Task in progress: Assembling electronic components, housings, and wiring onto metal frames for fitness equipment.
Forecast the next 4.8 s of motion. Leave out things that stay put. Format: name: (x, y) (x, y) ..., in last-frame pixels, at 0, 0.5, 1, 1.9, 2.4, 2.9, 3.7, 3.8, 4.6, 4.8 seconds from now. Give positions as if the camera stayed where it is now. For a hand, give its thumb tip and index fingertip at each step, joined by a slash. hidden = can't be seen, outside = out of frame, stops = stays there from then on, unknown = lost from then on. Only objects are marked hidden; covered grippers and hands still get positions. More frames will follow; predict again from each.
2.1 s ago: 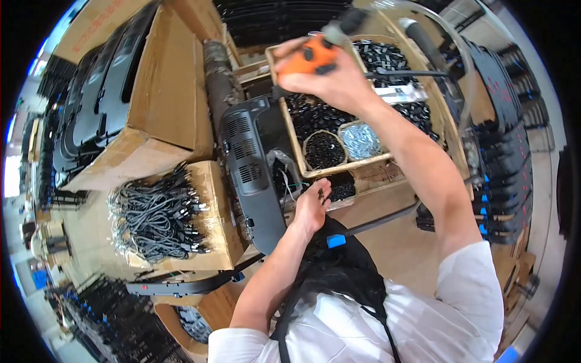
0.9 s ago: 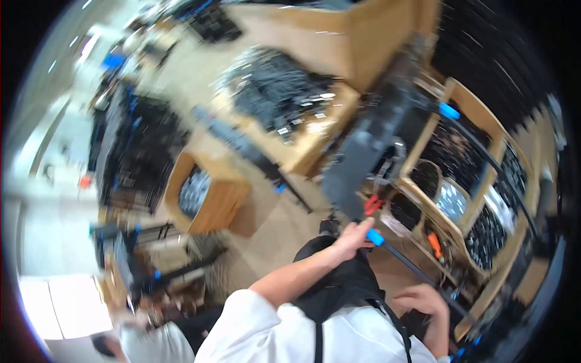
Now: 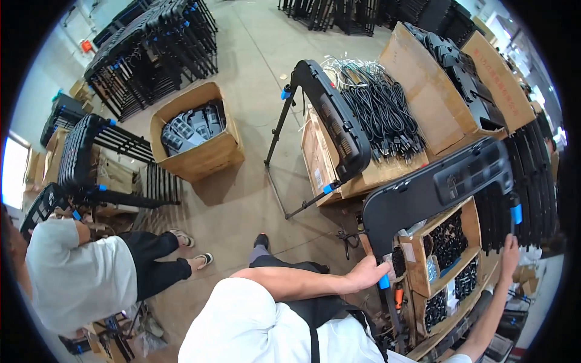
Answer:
black metal frame with console housing: (436, 188) (402, 104) (322, 175) (352, 151) (410, 231) (365, 221) (327, 133) (327, 133) (323, 131) (321, 132)
left hand: (388, 262)/(387, 261) (284, 150)/(290, 147) (261, 120)/(263, 116) (250, 193)/(248, 191) (288, 227)/(285, 207) (292, 220)/(295, 213) (267, 233)/(267, 222) (260, 235)/(260, 227) (304, 148)/(307, 154) (307, 111)/(321, 125)
right hand: (511, 236)/(510, 239) (502, 282)/(504, 280) (308, 247)/(314, 241) (312, 277)/(312, 280) (328, 241)/(329, 241) (316, 223)/(315, 222) (366, 239)/(365, 238) (407, 234)/(406, 231) (358, 245)/(366, 242) (311, 221)/(323, 218)

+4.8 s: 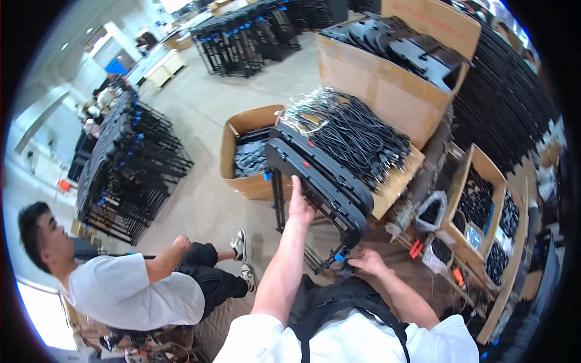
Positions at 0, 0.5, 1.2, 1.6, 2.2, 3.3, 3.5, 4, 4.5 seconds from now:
black metal frame with console housing: (316, 191) (303, 190) (311, 172) (308, 174) (314, 175) hidden hidden hidden hidden
left hand: (293, 178)/(312, 180) (285, 180)/(302, 181) (303, 168)/(322, 168) (301, 173)/(319, 167) (299, 174)/(318, 169) (361, 275)/(358, 269) (371, 293)/(368, 284) (448, 355)/(445, 351) outside
right hand: (351, 264)/(359, 253) (340, 259)/(343, 253) (350, 250)/(356, 253) (338, 250)/(344, 234) (338, 238)/(350, 236) (433, 357)/(431, 356) outside outside outside

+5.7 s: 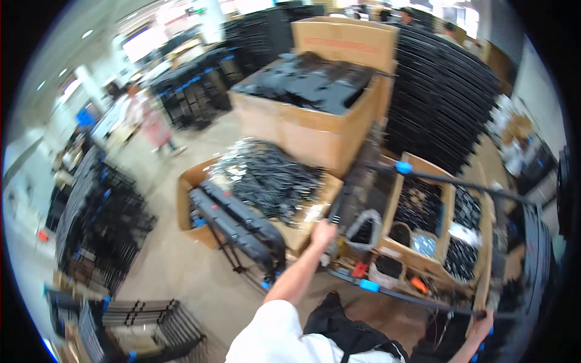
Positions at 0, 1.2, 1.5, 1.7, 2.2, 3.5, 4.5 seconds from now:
bare black metal frame with blue clips: (427, 240) (414, 259) (406, 264) (402, 256) (418, 265) stops
black pneumatic drill with air hose: hidden hidden hidden (446, 306) (446, 344) (504, 327) (526, 233)
left hand: (339, 226)/(336, 228) (318, 217)/(309, 210) (320, 224)/(313, 219) (321, 226)/(313, 220) (439, 239)/(439, 238) (511, 324)/(508, 326) (532, 226)/(530, 230)
right hand: (489, 313)/(487, 314) (450, 319)/(445, 319) (447, 310)/(454, 310) (443, 306)/(450, 306) (442, 346)/(448, 344) (497, 331)/(491, 338) (524, 238)/(521, 241)

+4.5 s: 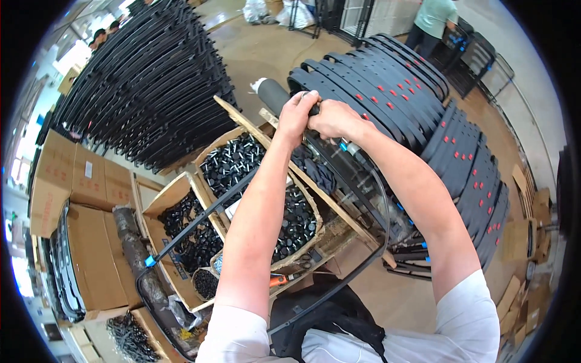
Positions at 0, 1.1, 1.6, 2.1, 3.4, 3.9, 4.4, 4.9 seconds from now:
black pneumatic drill with air hose: (315, 113) (304, 111) (289, 102) (185, 195) (192, 194) (235, 285) (292, 335) (288, 331)
left hand: (314, 94)/(319, 100) (300, 96)/(306, 99) (283, 93)/(287, 96) (179, 183)/(186, 181) (185, 185)/(193, 180) (227, 288)/(239, 273) (289, 339)/(295, 328) (289, 331)/(293, 322)
right hand: (315, 127)/(321, 127) (305, 126)/(310, 130) (282, 127)/(296, 124) (191, 211)/(205, 203) (200, 211)/(206, 211) (240, 300)/(259, 290) (297, 347)/(312, 338) (294, 345)/(306, 335)

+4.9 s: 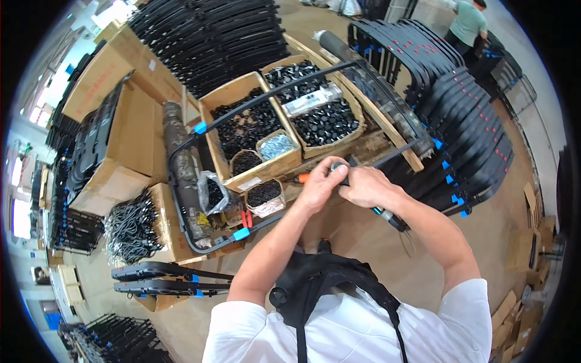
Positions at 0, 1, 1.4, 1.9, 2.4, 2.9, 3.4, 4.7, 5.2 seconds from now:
black pneumatic drill with air hose: (343, 175) (334, 151) (255, 195) (225, 170) (223, 167) (226, 164) (229, 160) stops
left hand: (346, 168)/(348, 167) (329, 142)/(328, 142) (251, 174)/(254, 181) (219, 155)/(222, 165) (218, 153)/(221, 163) (221, 151)/(220, 164) (224, 147)/(221, 161) (228, 152)/(224, 164) (231, 151)/(223, 162)
right hand: (347, 191)/(356, 190) (332, 175)/(331, 156) (268, 204)/(258, 179) (234, 178)/(227, 159) (233, 175)/(227, 157) (231, 175)/(228, 151) (232, 170)/(225, 156) (243, 173)/(237, 155) (244, 172)/(237, 152)

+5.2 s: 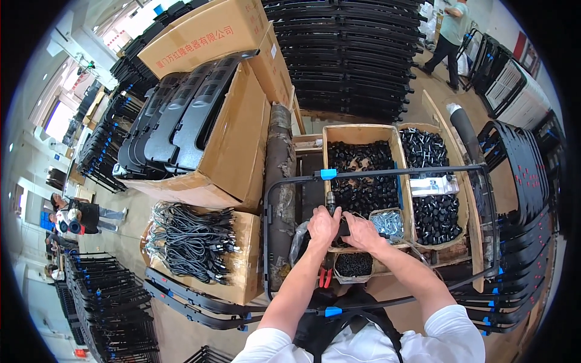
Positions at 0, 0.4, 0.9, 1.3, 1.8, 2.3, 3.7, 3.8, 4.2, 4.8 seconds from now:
black pneumatic drill with air hose: (336, 221) (336, 217) (336, 216) (337, 219) (337, 243) (334, 343) (325, 329) (325, 328) (324, 332) (330, 336)
left hand: (339, 210)/(324, 214) (339, 206)/(323, 209) (340, 205)/(324, 208) (342, 208)/(324, 209) (344, 230)/(326, 230) (337, 334)/(336, 334) (327, 319)/(321, 318) (327, 318)/(321, 317) (327, 322)/(322, 320) (334, 326)/(330, 326)
right hand: (344, 239)/(346, 215) (343, 236)/(346, 208) (344, 234)/(343, 216) (345, 237)/(344, 219) (348, 262)/(346, 241) (344, 355)/(343, 338) (332, 344)/(336, 324) (332, 343)/(334, 327) (332, 345)/(330, 333) (336, 349)/(339, 337)

